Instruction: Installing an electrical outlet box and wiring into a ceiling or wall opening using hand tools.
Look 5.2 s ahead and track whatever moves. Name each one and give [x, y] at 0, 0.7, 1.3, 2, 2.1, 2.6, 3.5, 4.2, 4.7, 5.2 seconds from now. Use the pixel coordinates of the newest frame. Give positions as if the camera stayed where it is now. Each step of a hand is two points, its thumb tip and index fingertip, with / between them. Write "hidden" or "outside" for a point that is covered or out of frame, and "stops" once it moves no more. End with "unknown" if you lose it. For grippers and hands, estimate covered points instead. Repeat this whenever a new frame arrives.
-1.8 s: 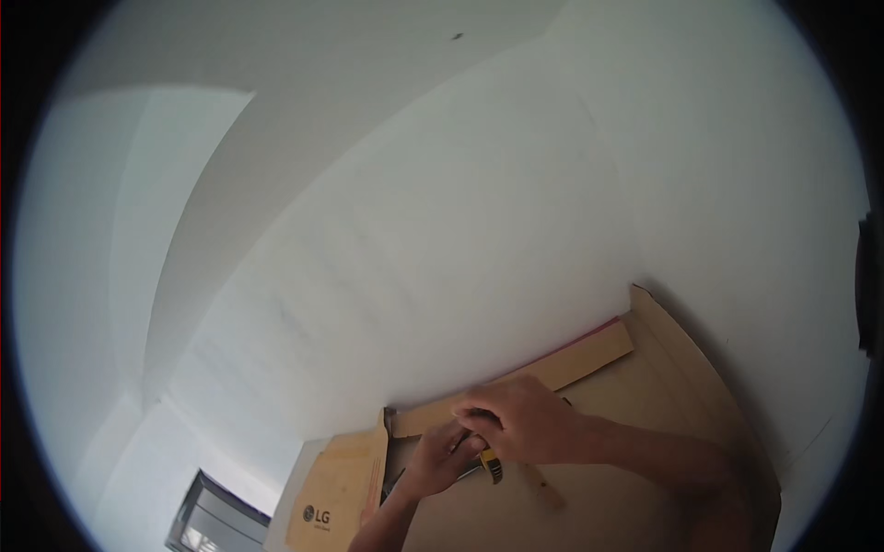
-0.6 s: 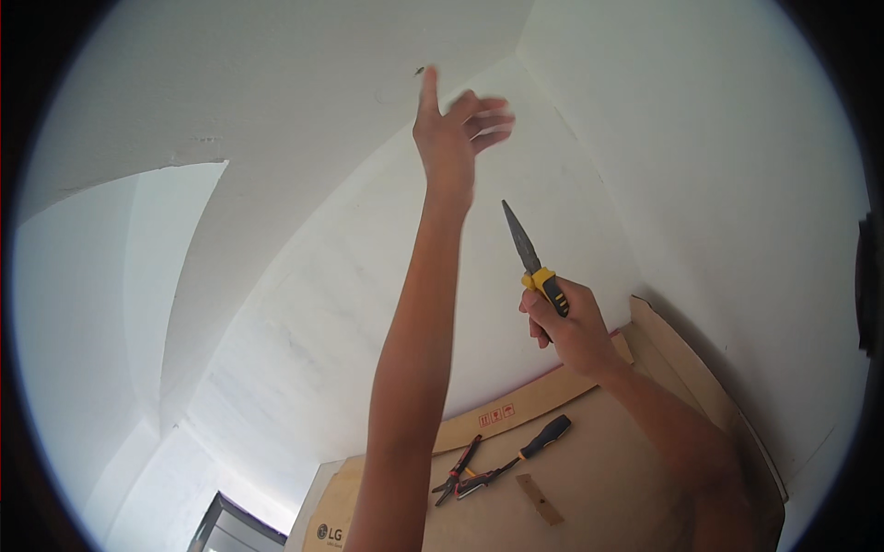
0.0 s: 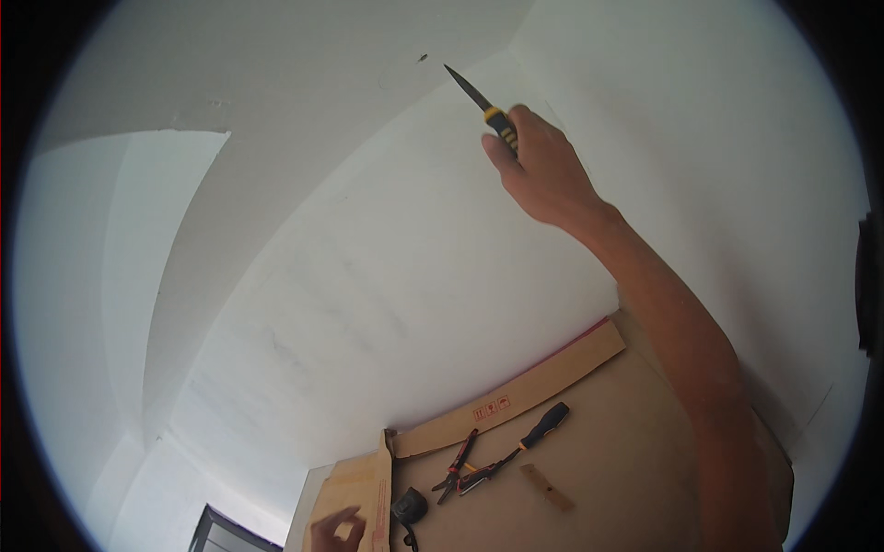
yellow and black needle-nose pliers: [493, 115] [475, 89] [503, 106] [480, 59] [487, 56] [484, 52] [498, 62] [498, 66] [498, 70] [508, 64]
left hand: [361, 525]/[359, 513] outside outside outside outside outside stops
right hand: [493, 144]/[513, 141] [479, 115]/[498, 103] [509, 126]/[521, 128] [508, 72]/[510, 55] [518, 77]/[516, 62] [514, 74]/[515, 65] [539, 83]/[533, 68] [488, 71]/[494, 57] [534, 94]/[539, 95] [523, 83]/[527, 71]

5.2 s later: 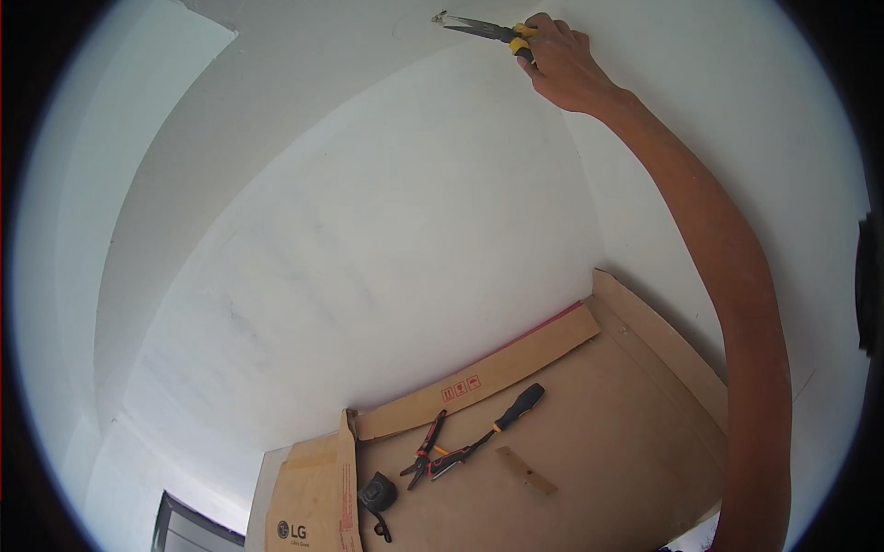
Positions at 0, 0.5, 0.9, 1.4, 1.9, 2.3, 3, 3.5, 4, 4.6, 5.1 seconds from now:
yellow and black needle-nose pliers: [514, 36] [495, 31] [477, 94] [492, 35] [469, 80] [504, 36] [497, 18] [501, 17] [524, 35] [496, 15] [517, 61]
right hand: [527, 55]/[532, 46] [497, 44]/[499, 38] [485, 117]/[506, 117] [493, 49]/[499, 45] [471, 96]/[497, 94] [524, 63]/[524, 55] [526, 38]/[520, 27] [529, 44]/[528, 40] [552, 52]/[547, 40] [516, 31]/[521, 16] [551, 93]/[546, 84]

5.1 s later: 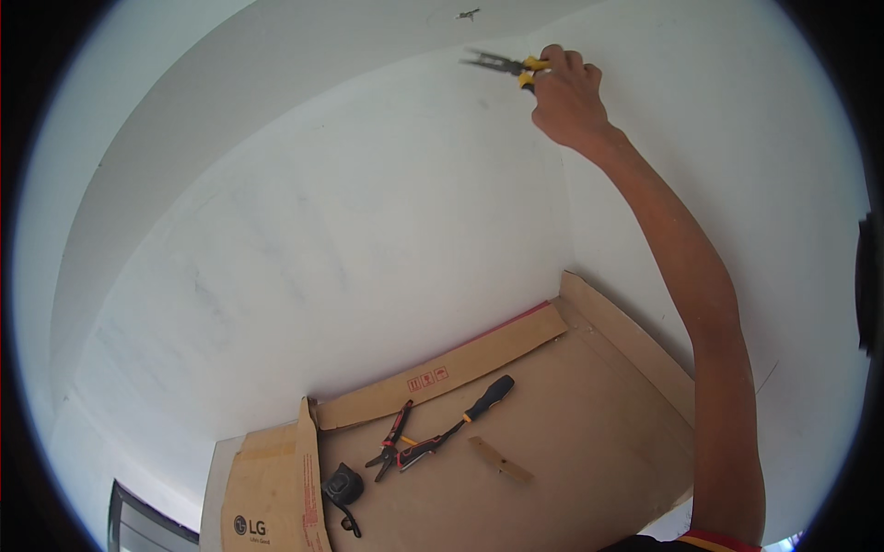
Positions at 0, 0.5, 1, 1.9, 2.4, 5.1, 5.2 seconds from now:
yellow and black needle-nose pliers: [522, 68] [508, 31] [491, 64] [509, 35] [514, 23] [522, 23] [520, 20]
right hand: [548, 101]/[544, 93] [530, 53]/[525, 48] [520, 85]/[529, 83] [534, 61]/[534, 55] [524, 41]/[523, 34] [544, 46]/[552, 42] [544, 45]/[554, 40]

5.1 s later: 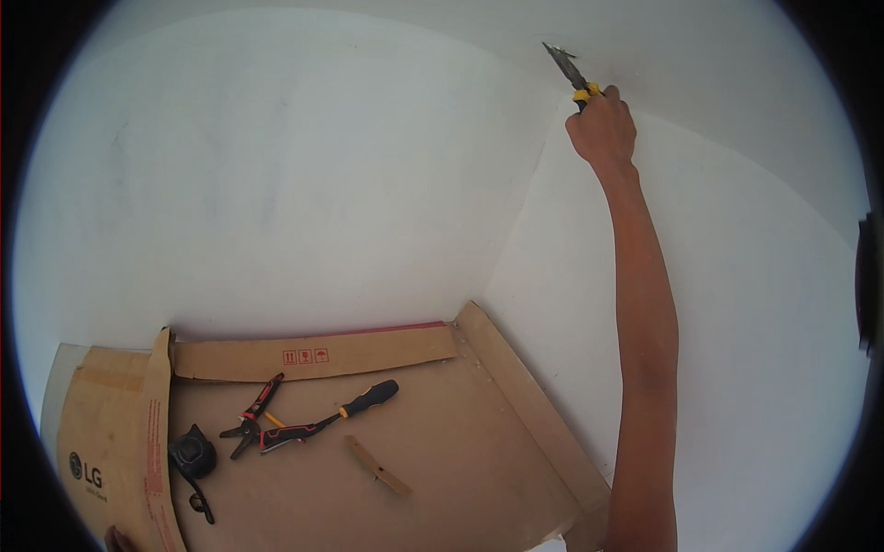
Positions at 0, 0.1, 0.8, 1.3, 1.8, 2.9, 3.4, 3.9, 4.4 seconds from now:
yellow and black needle-nose pliers: [583, 88] [585, 86] [585, 92] [413, 222] [300, 403] [523, 69] [506, 80] [528, 53] [542, 55]
right hand: [585, 116]/[592, 118] [588, 116]/[596, 117] [562, 127]/[572, 128] [430, 258]/[422, 255] [365, 420]/[358, 417] [483, 85]/[486, 81] [476, 100]/[462, 73] [491, 49]/[492, 19] [516, 54]/[516, 30]

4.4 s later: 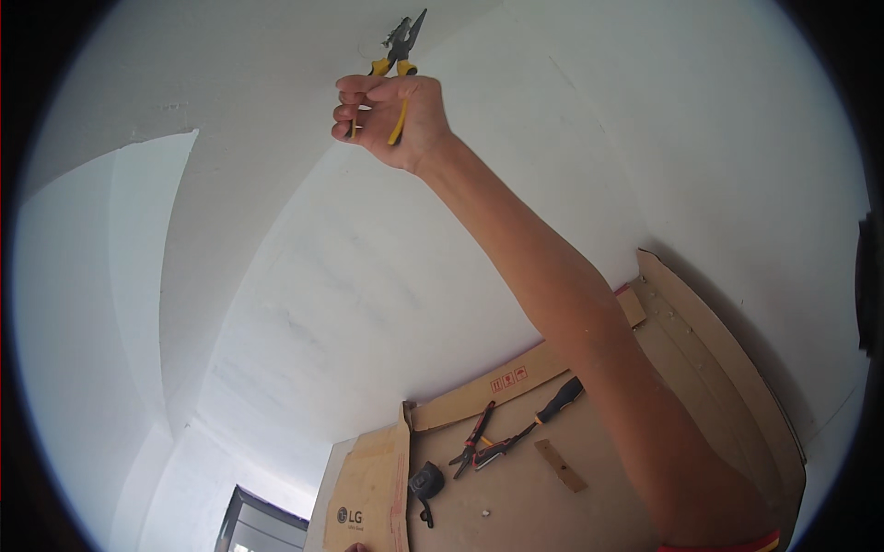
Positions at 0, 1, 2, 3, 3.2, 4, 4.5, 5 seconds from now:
yellow and black needle-nose pliers: [394, 62] [403, 54] [413, 60] [401, 58] [414, 63] [414, 58] [499, 156] [501, 415]
left hand: [362, 546]/[365, 546] [363, 545]/[363, 544] [363, 544]/[365, 544] [363, 548]/[363, 547] [363, 547]/[363, 546] [363, 545]/[367, 548] [362, 543]/[358, 544] [462, 473]/[448, 456]
right hand: [382, 90]/[353, 87] [386, 74]/[357, 72] [402, 88]/[393, 91] [382, 84]/[355, 81] [413, 87]/[408, 93] [399, 83]/[373, 89] [523, 179]/[528, 185] [546, 399]/[549, 394]

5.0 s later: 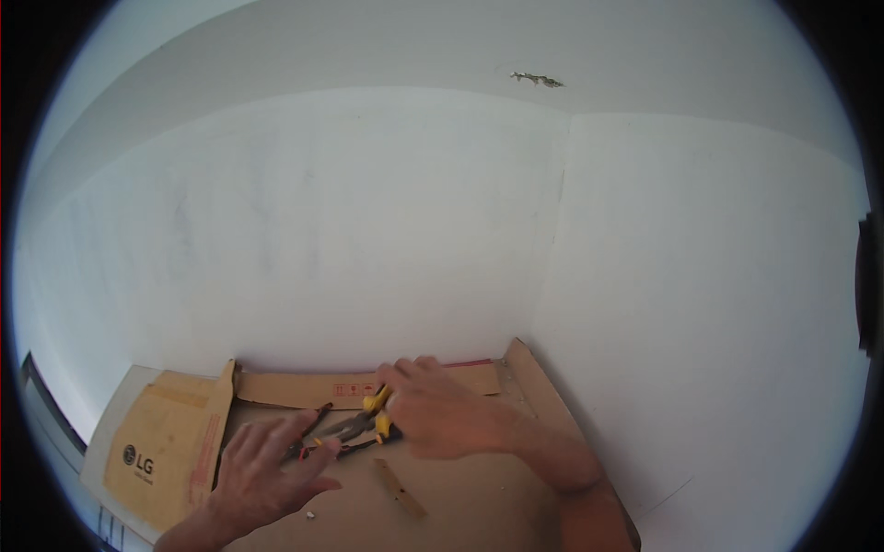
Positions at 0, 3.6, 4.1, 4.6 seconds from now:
yellow and black needle-nose pliers: [369, 418] [579, 112] [578, 102] [571, 125]
right hand: [422, 418]/[422, 415] [588, 110]/[587, 132] [591, 99]/[589, 129] [588, 132]/[579, 145]

